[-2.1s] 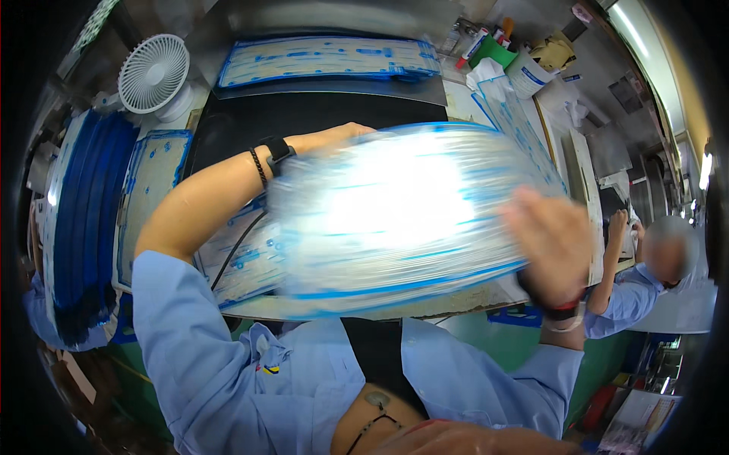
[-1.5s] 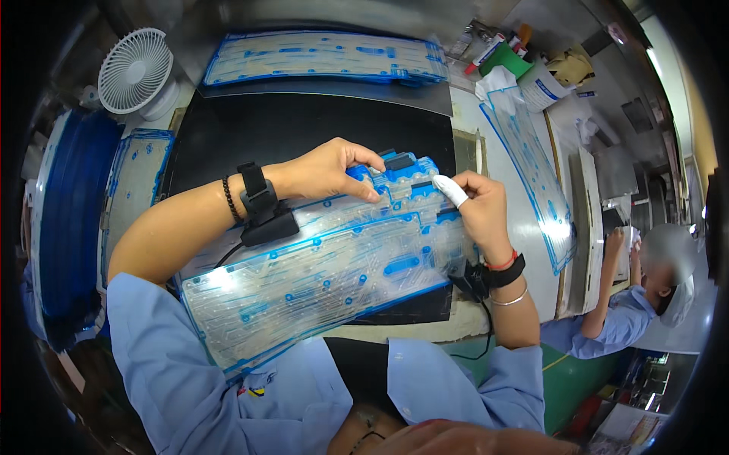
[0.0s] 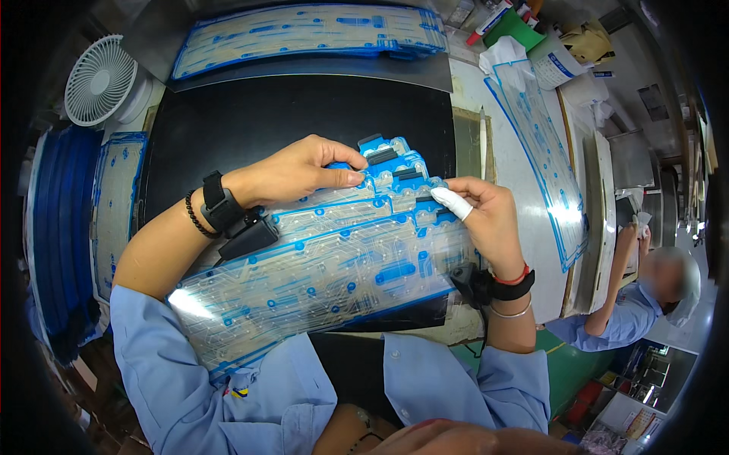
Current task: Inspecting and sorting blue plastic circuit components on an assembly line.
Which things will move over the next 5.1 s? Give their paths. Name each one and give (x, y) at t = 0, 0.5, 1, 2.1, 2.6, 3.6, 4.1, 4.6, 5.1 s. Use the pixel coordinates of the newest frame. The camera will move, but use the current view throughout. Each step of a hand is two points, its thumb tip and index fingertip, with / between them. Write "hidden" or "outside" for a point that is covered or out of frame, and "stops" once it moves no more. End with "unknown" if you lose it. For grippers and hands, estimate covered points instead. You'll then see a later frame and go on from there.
stack of clear blue-edged circuit sheets: (325, 262) (317, 262) (314, 260) (331, 260) (324, 267) (310, 287) (317, 262) (321, 256) (324, 255)
clear blue-edged circuit sheet: hidden hidden hidden (587, 183) (560, 184) stops
clear blue-edged circuit sheet: hidden hidden hidden (444, 198) (426, 203) (303, 238) (318, 227) hidden hidden
left hand: (362, 181)/(370, 180) (360, 182)/(368, 179) (360, 178)/(368, 175) (356, 188)/(365, 180) (359, 184)/(367, 181) (362, 171)/(366, 173) (375, 200)/(390, 185) (380, 199)/(395, 186) (384, 204)/(383, 200)
right hand: (440, 196)/(438, 189) (444, 241)/(447, 219) (426, 247)/(438, 215) (607, 276)/(625, 261) (494, 162)/(498, 139) (390, 193)/(396, 170) (425, 191)/(429, 190) (434, 194)/(435, 197) (432, 198)/(431, 194)

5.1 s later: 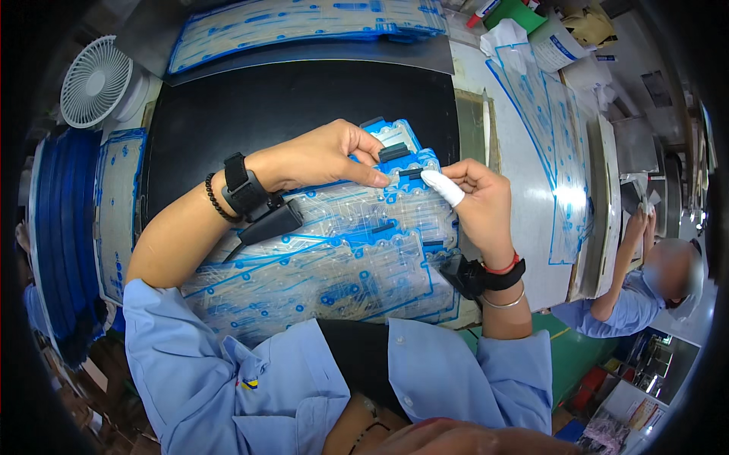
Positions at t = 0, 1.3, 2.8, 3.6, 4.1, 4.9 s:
left hand: (387, 188)/(386, 183) (390, 180)/(379, 187) (391, 178)/(390, 188) (375, 198)/(385, 187) (390, 160)/(413, 150) (392, 155)/(403, 164)
right hand: (435, 180)/(434, 176) (448, 197)/(449, 191) (442, 216)/(437, 201) (443, 244)/(443, 210) (442, 204)/(444, 171) (441, 205)/(443, 180)

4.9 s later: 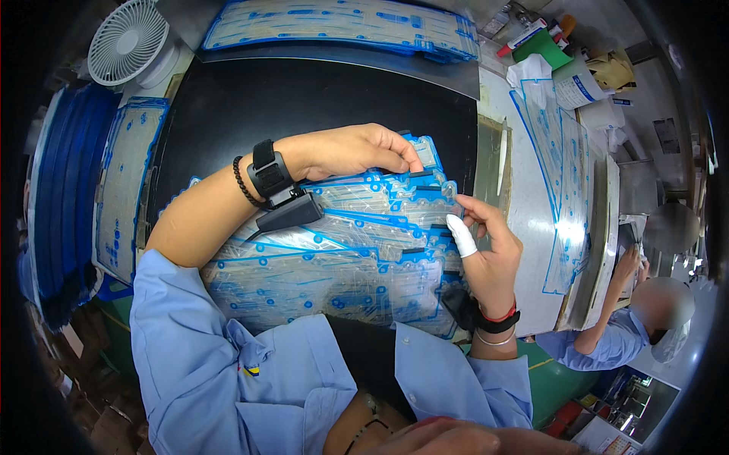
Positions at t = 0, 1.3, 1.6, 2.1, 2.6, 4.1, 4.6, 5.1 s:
stack of clear blue-edged circuit sheets: (339, 241) (371, 252) (373, 254) (356, 255) (363, 251) (364, 255) (360, 256) (350, 247)
left hand: (416, 170)/(424, 180) (393, 190)/(406, 183) (387, 181)/(398, 176) (393, 189)/(410, 183) (393, 188)/(411, 184) (393, 189)/(411, 184) (390, 186)/(408, 179) (393, 197)/(418, 161)
right hand: (454, 224)/(460, 201) (607, 284)/(620, 272) (555, 222)/(560, 199) (454, 274)/(471, 268) (443, 298)/(463, 283) (460, 323)/(464, 291) (472, 269)/(478, 250) (474, 207)/(465, 193)

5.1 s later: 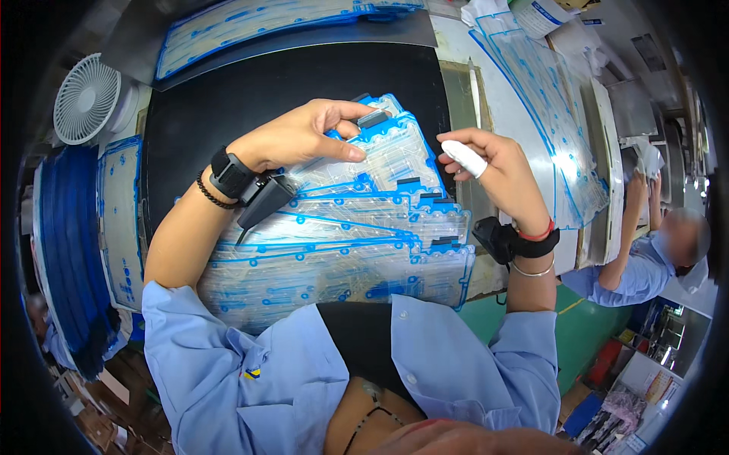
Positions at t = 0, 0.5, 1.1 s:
stack of clear blue-edged circuit sheets: (336, 222) (355, 222) (353, 227)
right hand: (452, 153)/(442, 141) (437, 155)/(423, 146) (449, 232)/(460, 211)

